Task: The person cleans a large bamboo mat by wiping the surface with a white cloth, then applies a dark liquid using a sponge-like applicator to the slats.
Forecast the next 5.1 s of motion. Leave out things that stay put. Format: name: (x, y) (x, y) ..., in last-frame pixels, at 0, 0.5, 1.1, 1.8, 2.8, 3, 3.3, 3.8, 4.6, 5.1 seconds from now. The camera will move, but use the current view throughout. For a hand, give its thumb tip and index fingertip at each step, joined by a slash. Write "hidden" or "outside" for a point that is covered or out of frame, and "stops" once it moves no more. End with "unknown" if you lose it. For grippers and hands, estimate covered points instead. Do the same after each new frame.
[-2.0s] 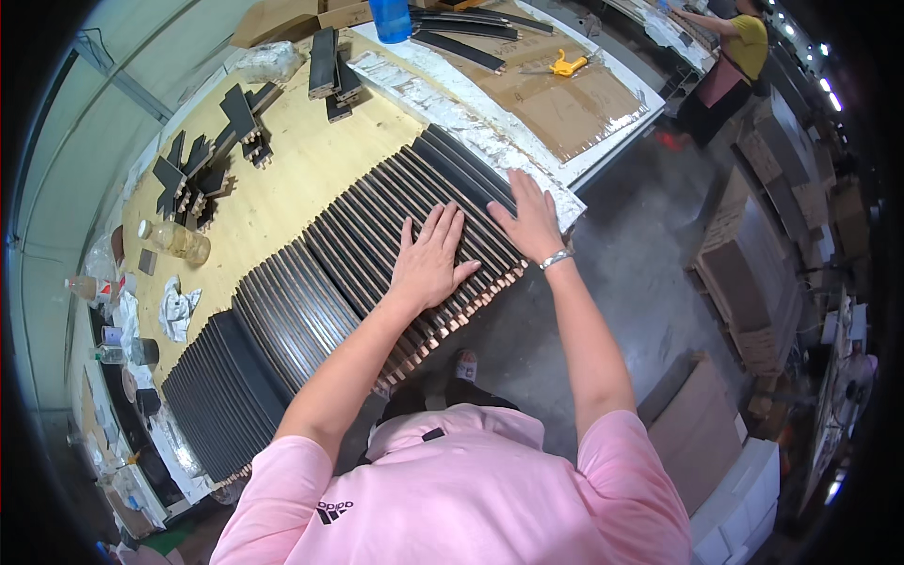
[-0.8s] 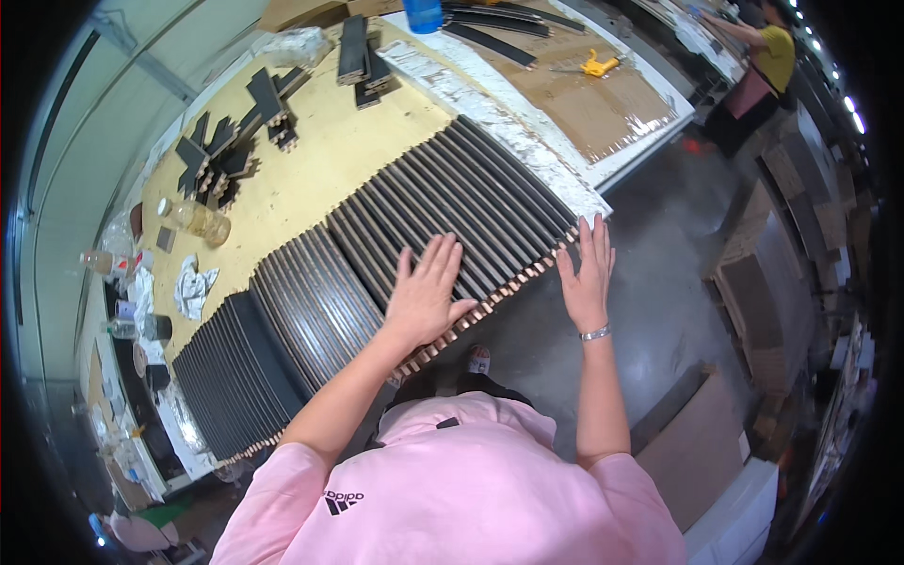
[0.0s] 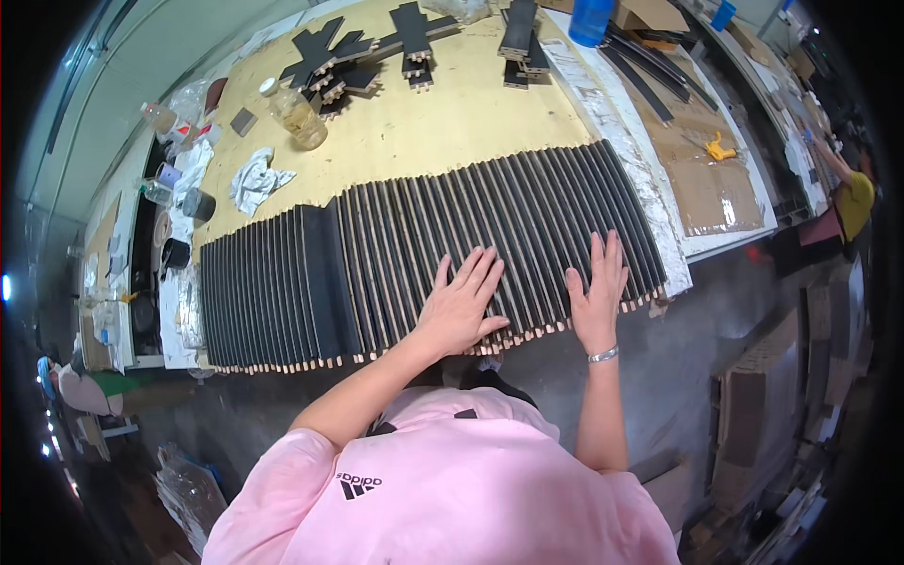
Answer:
row of black wooden slats: (431, 261) (409, 261) (331, 279) (345, 277) (356, 273) (355, 275) (353, 276) (341, 278) (324, 279) (310, 284)
left hand: (498, 325)/(494, 264) (416, 307)/(408, 251) (210, 269)/(198, 248) (232, 254)/(222, 231) (354, 286)/(360, 234) (350, 291)/(359, 239) (344, 303)/(359, 258) (296, 334)/(303, 283) (295, 330)/(296, 281) (237, 283)/(247, 251)

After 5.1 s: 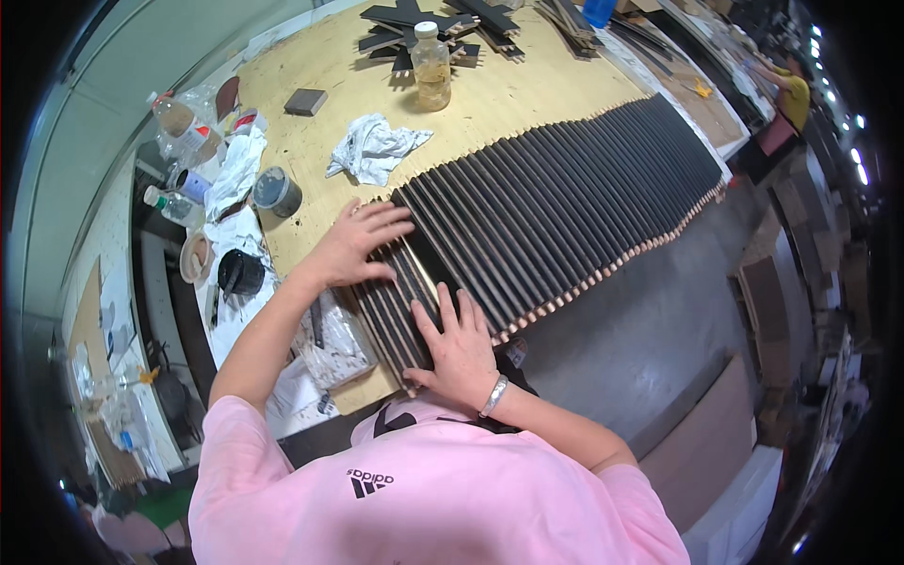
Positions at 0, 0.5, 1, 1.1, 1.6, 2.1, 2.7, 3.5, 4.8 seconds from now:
row of black wooden slats: (537, 219) (515, 225) (515, 223) (518, 220) (521, 221) (517, 222) (521, 230) (538, 222) (519, 225)
left hand: (385, 269)/(402, 219) (347, 308)/(416, 269) (353, 306)/(412, 270) (354, 304)/(417, 265) (401, 210)/(404, 167) (387, 160)/(406, 172) (405, 140)/(416, 153) (455, 134)/(459, 142) (441, 136)/(444, 119)
right hand: (414, 369)/(420, 302) (397, 374)/(417, 315) (403, 373)/(413, 320) (402, 369)/(418, 316) (409, 358)/(453, 306) (454, 329)/(500, 296) (514, 314)/(567, 299) (574, 291)/(609, 292) (555, 284)/(595, 262)

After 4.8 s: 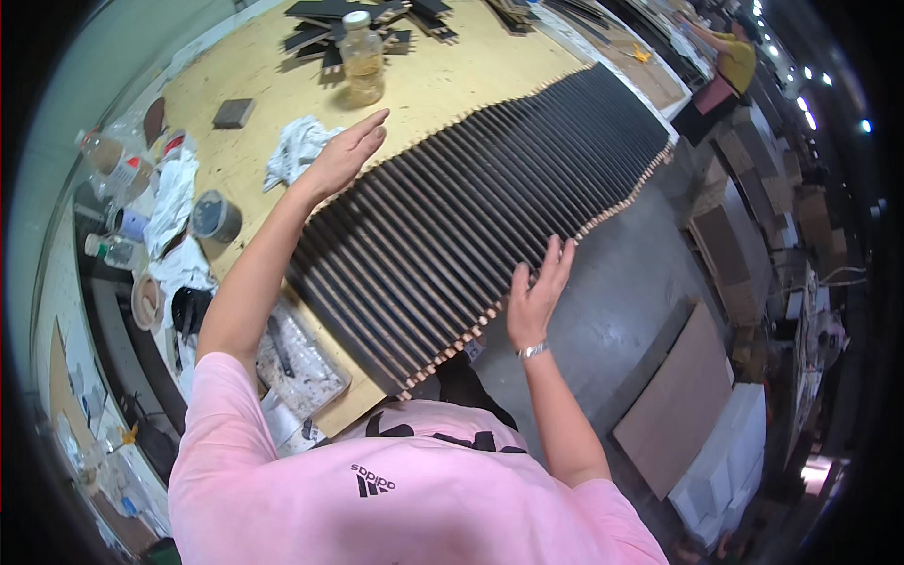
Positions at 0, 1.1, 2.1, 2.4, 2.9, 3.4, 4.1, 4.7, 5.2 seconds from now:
row of black wooden slats: (473, 212) (446, 226) (450, 227) stops
yellow sponge with black face: (254, 384) (254, 384) (384, 363) (310, 275) (321, 273) (277, 273) (258, 357) (253, 340) (236, 321)
thin metal spatula blade: hidden (188, 318) (188, 318) (188, 318) (188, 318) (188, 318) (188, 318) (209, 303) (188, 312)
left hand: (383, 132)/(384, 112) (228, 328)/(224, 309) (378, 392)/(375, 362) (319, 305)/(317, 277) (320, 300)/(319, 273) (242, 281)/(268, 259) (209, 374)/(223, 365) (205, 325)/(203, 328) (186, 319)/(178, 321)
right hand: (520, 267)/(557, 240) (388, 365)/(381, 321) (402, 379)/(419, 340) (398, 377)/(429, 338) (397, 379)/(429, 341) (371, 370)/(374, 338) (270, 372)/(249, 346) (266, 351)/(251, 331) (249, 328)/(235, 314)

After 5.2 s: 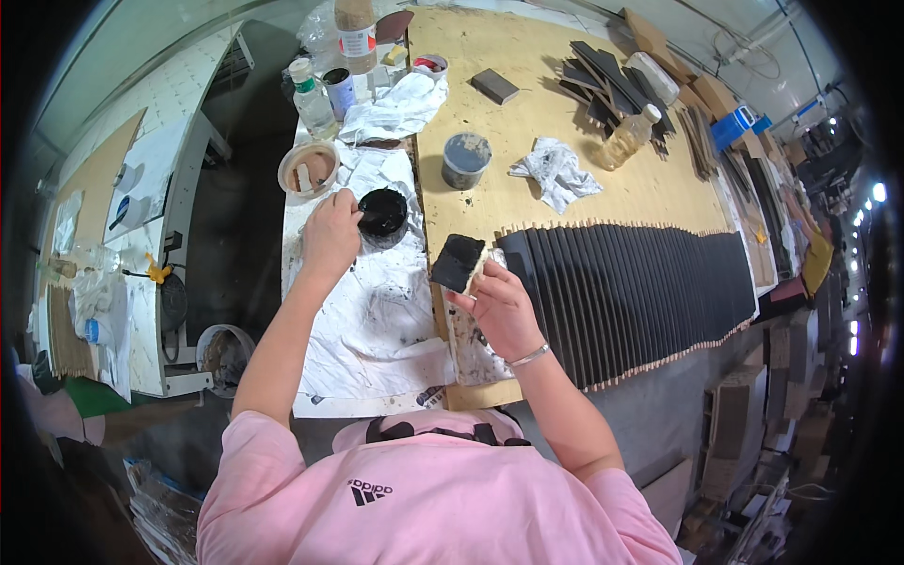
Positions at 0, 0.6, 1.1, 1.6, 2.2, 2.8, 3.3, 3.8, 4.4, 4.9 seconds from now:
yellow sponge with black face: (459, 263) (438, 249) (428, 235) (415, 224) (410, 226) (408, 229) (408, 231) (407, 232) (443, 242) (463, 256)
thin metal spatula blade: (367, 215) (367, 213) (369, 218) (378, 222) (374, 222) (369, 221) (383, 229) (377, 224) stops
left hand: (361, 219)/(353, 214) (357, 211)/(348, 208) (352, 218)/(342, 216) (354, 229)/(351, 233) (366, 234)/(363, 237) (363, 237)/(360, 240) (368, 238)/(367, 241) (370, 238)/(368, 241) (366, 225)/(361, 225) (361, 226)/(355, 222)
right hand: (476, 277)/(459, 256) (456, 259)/(439, 247) (449, 237)/(440, 242) (435, 222)/(421, 230) (431, 222)/(420, 231) (429, 225)/(417, 233) (428, 227)/(416, 234) (430, 230)/(416, 237) (468, 242)/(450, 249) (485, 255)/(451, 253)

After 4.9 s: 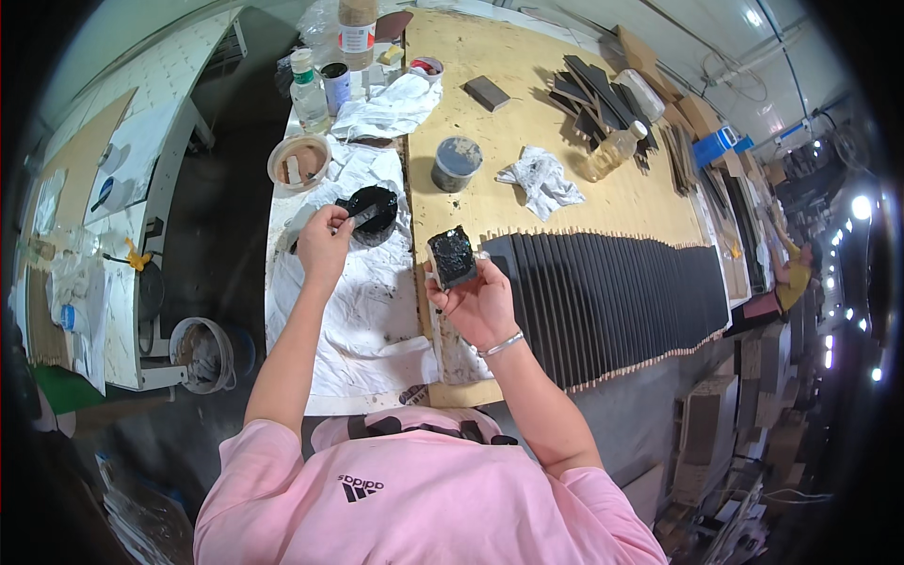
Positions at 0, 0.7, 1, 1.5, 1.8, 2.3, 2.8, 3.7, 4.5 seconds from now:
yellow sponge with black face: (452, 257) (458, 288) (472, 254) (550, 377) (544, 303) (537, 261) (572, 305) (535, 322) (582, 245)
left hand: (349, 223)/(343, 218) (443, 304)/(454, 280) (462, 271)/(465, 244) (534, 382)/(555, 359) (536, 322)/(550, 300) (530, 275)/(541, 255) (566, 292)/(569, 297) (481, 388)/(478, 379) (481, 376)/(481, 376)
right hand: (473, 258)/(440, 254) (485, 291)/(461, 291) (505, 348)/(501, 353) (501, 392)/(529, 397) (500, 388)/(527, 395) (498, 387)/(523, 394) (569, 381)/(569, 366) (542, 330)/(546, 307) (573, 252)/(589, 246)

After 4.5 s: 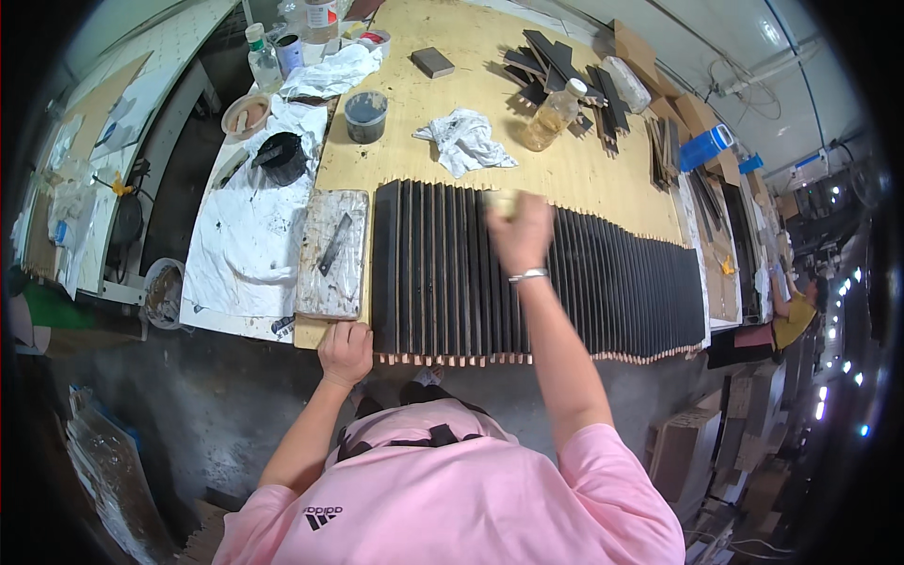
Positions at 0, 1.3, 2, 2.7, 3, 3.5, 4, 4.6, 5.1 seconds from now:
yellow sponge with black face: (500, 206) (606, 240) (438, 314) (526, 328) (439, 348) (472, 323) (521, 281) (576, 206) (539, 189)
left hand: (367, 332)/(365, 331) (359, 330)/(359, 329) (362, 328)/(360, 326) (362, 326)/(360, 324) (364, 326)/(361, 322) (363, 329)/(366, 318) (352, 330)/(357, 313) (343, 332)/(345, 315) (342, 336)/(343, 317)
right hand: (488, 213)/(509, 209) (588, 234)/(607, 238) (451, 325)/(469, 307) (521, 338)/(536, 323) (451, 354)/(459, 332) (488, 330)/(496, 308) (526, 294)/(533, 269) (557, 209)/(572, 204) (526, 194)/(542, 192)

